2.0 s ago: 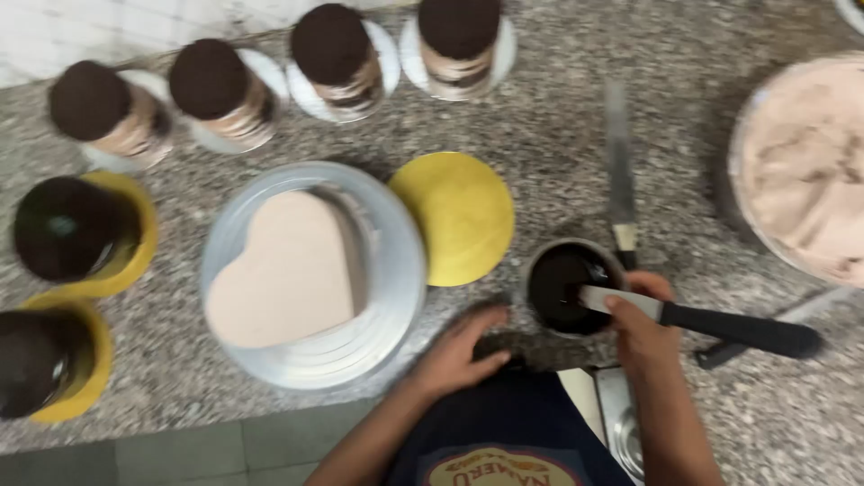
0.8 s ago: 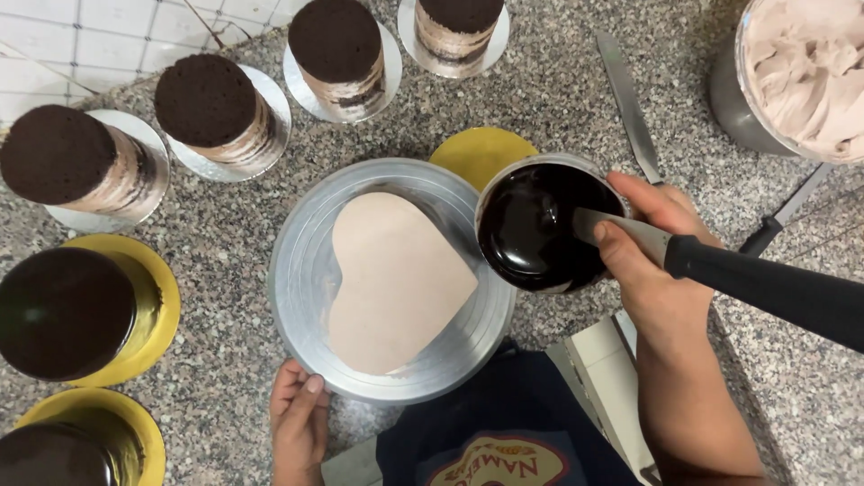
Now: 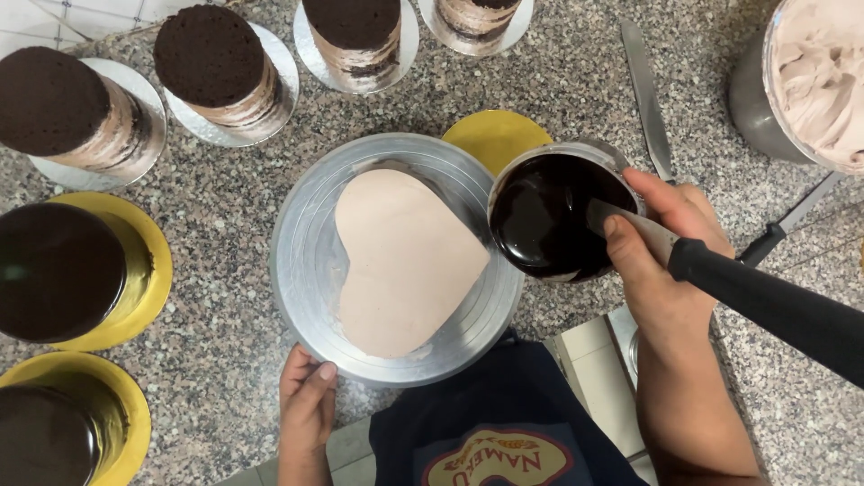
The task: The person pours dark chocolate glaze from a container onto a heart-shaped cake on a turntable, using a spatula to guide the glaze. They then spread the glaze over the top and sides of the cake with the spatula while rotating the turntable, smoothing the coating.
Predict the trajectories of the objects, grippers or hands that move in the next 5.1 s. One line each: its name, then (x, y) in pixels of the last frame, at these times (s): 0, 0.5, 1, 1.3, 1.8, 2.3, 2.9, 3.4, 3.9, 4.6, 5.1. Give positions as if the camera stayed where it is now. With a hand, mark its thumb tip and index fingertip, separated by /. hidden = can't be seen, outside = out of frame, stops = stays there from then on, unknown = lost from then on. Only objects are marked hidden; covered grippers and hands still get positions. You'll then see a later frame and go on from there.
clear container of chocolate glaze: (566, 212) (559, 217) (556, 217) (551, 216) (545, 218) (541, 226) (544, 233) (549, 238) (552, 233) (547, 222) (543, 215)
black-handled glaze spatula: (725, 278) (720, 281) (717, 280) (716, 279) (712, 283) (710, 295) (712, 309) (714, 314) (715, 310) (712, 301) (708, 298)
left hand: (327, 368)/(326, 339) (331, 367)/(331, 339) (334, 366)/(333, 333) (347, 375)/(346, 338) (354, 377)/(357, 342) (352, 371)/(357, 343) (359, 371)/(367, 347) (348, 366)/(356, 344) (347, 363)/(356, 340) (356, 368)/(370, 360) (358, 372)/(370, 358)
right hand: (608, 223)/(630, 180) (604, 229)/(622, 187) (602, 227)/(622, 187) (599, 224)/(617, 183) (592, 231)/(616, 189) (590, 237)/(612, 195) (595, 249)/(615, 207) (598, 252)/(622, 213) (601, 249)/(624, 210) (593, 236)/(625, 198) (589, 227)/(627, 185)

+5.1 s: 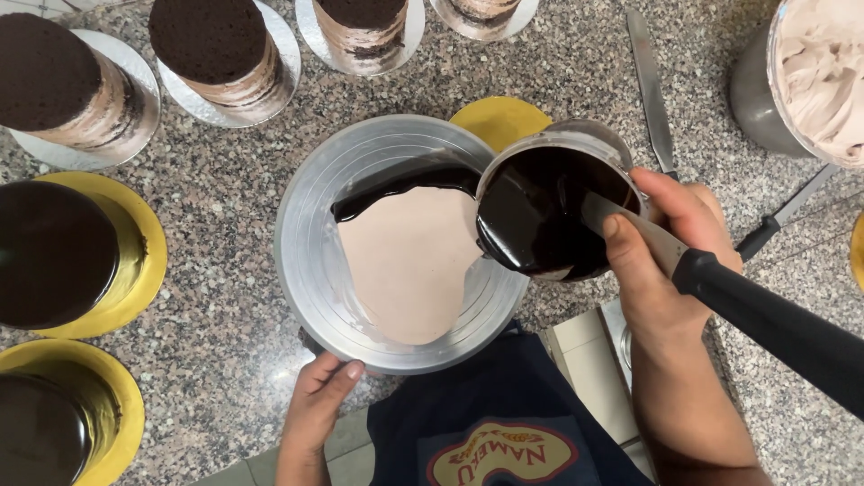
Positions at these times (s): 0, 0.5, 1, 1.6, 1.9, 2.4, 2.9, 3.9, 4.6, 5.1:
clear container of chocolate glaze: (555, 205) (557, 199) (561, 198) (574, 209) (579, 215) (582, 216) (579, 211) (567, 214) (593, 208) (623, 128)
black-handled glaze spatula: (722, 289) (726, 290) (732, 298) (744, 314) (747, 320) (747, 321) (746, 317) (743, 326) (774, 267) (799, 140)
heart-shaped cake: (409, 251) (411, 251) (415, 248) (416, 239) (413, 236) (408, 236) (407, 238) (409, 233) stops
right hand: (602, 217)/(641, 176) (602, 216)/(643, 178) (608, 214)/(651, 170) (624, 231)/(665, 190) (628, 236)/(664, 199) (628, 239)/(667, 204) (625, 234)/(666, 199) (617, 238)/(656, 201) (658, 224)/(686, 180) (706, 132)/(685, 75)

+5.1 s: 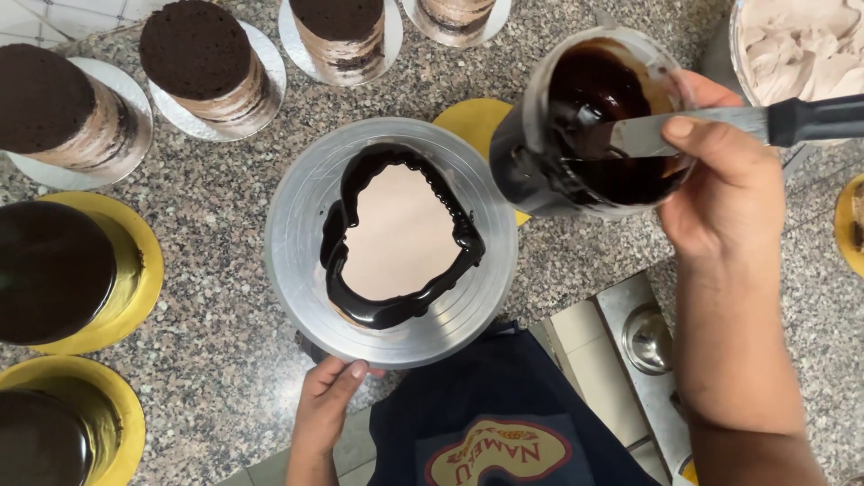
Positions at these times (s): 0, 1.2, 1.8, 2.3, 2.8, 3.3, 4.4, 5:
clear container of chocolate glaze: (594, 124) (593, 207) (554, 218) (548, 217) (545, 211) (543, 210) (555, 206) (553, 202)
black-handled glaze spatula: (756, 127) (731, 216) (706, 248) (701, 258) (696, 260) (695, 262) (705, 252) (705, 256)
left hand: (358, 364)/(373, 360) (345, 358)/(355, 338) (343, 356)/(353, 347) (346, 357)/(355, 346) (349, 359)/(358, 348) (349, 357)/(359, 348) (356, 360)/(370, 354) (350, 357)/(362, 348)
right hand: (670, 124)/(648, 72) (654, 211)/(663, 168) (603, 222)/(623, 184) (598, 226)/(615, 188) (593, 219)/(613, 175) (591, 219)/(610, 175) (606, 213)/(634, 170) (605, 212)/(632, 172)

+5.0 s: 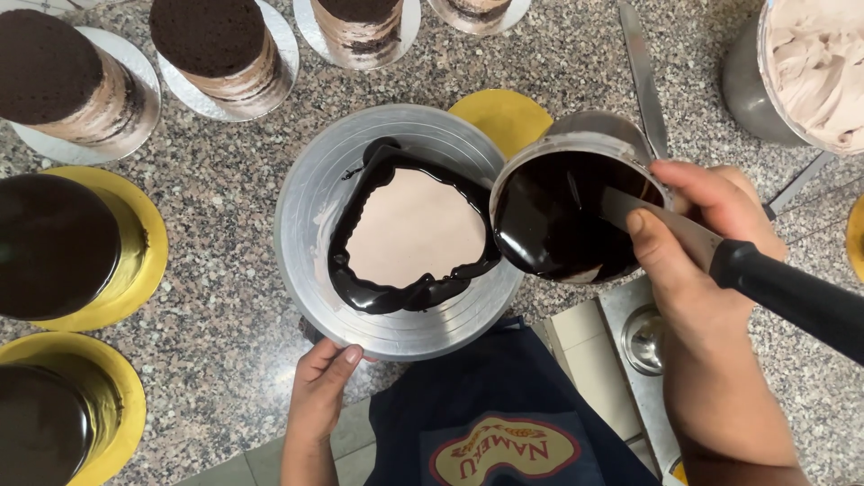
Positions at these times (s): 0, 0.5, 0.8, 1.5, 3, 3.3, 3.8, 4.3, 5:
clear container of chocolate glaze: (575, 203) (585, 180) (607, 150) (623, 123) (670, 151) (663, 137) (644, 142) (640, 151) (609, 115)
black-handled glaze spatula: (736, 265) (744, 222) (775, 164) (775, 147) (837, 158) (828, 147) (791, 146) (784, 145) (707, 127)
round metal turntable: (400, 232) (405, 234) (396, 239) (384, 247) (368, 239) stops
heart-shaped cake: (412, 231) (416, 233) (406, 237) (376, 248) (363, 238) stops
left hand: (355, 351)/(368, 342) (352, 350)/(365, 344) (337, 355)/(351, 343) (343, 370)/(345, 343) (727, 211)/(680, 104) (724, 246)/(675, 144) (729, 228)/(716, 118) (656, 208)/(697, 134) (401, 358)/(345, 362)
right hand: (630, 215)/(661, 174) (637, 188)/(674, 141) (703, 153)/(709, 106) (740, 142)/(744, 100) (793, 130)/(767, 99) (799, 116)/(769, 85) (771, 120)/(747, 93) (753, 131)/(729, 108) (695, 145)/(682, 135)

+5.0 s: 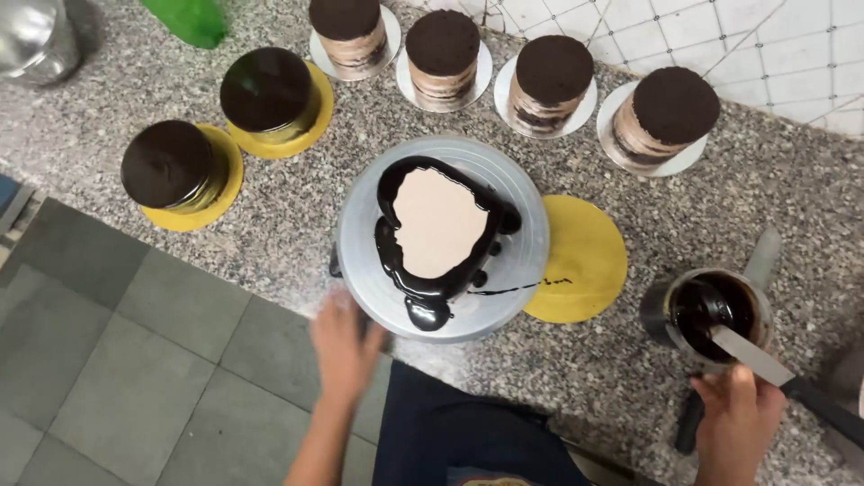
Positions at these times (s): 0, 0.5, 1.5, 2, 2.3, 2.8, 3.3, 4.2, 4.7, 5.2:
clear container of chocolate glaze: (705, 315) (705, 315) (690, 314) (620, 235) (536, 185) (484, 168) (474, 176) (478, 172) (461, 186) (454, 184)
black-handled glaze spatula: (797, 387) (797, 387) (782, 380) (731, 260) (650, 185) (600, 170) (586, 182) (590, 182) (573, 190) (578, 181)
left hand: (383, 325)/(349, 294) (367, 254)/(343, 215) (337, 269)/(329, 250) (357, 283)/(335, 252) (357, 287)/(334, 257) (360, 288)/(332, 256) (358, 286)/(331, 254) stops
right hand: (741, 360)/(739, 349) (674, 416)/(697, 418) (693, 335)/(711, 316) (599, 242)/(609, 191) (495, 177)/(512, 122) (446, 158)/(447, 109) (439, 163)/(431, 117) (454, 160)/(447, 116) (436, 172)/(421, 121) (433, 169)/(430, 120)

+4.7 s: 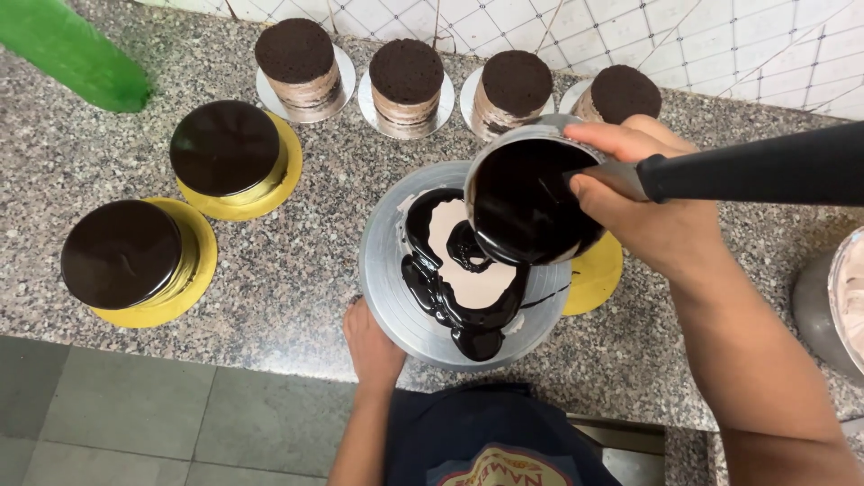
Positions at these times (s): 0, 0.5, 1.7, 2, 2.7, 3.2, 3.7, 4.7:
clear container of chocolate glaze: (537, 193) (534, 191) (587, 125) (654, 149) (689, 250) (668, 234) stops
black-handled glaze spatula: (709, 174) (716, 165) (768, 80) (851, 112) (814, 280) (771, 276) stops
long palette knife: (693, 220) (693, 220) (693, 220) (693, 220) (693, 220) (698, 292) (694, 388) (233, 322)
left hand: (414, 317)/(377, 288) (412, 314)/(377, 285) (601, 129)/(540, 185) (570, 186)/(644, 117) (290, 198)/(230, 152) (400, 322)/(351, 284) (395, 310)/(390, 280) (303, 362)/(274, 316)
right hand: (576, 181)/(571, 133) (571, 178)/(571, 131) (643, 117)/(653, 70) (716, 143)/(724, 106) (725, 261)/(732, 242) (680, 336)/(707, 317) (664, 430)/(684, 414) (335, 402)/(345, 388)

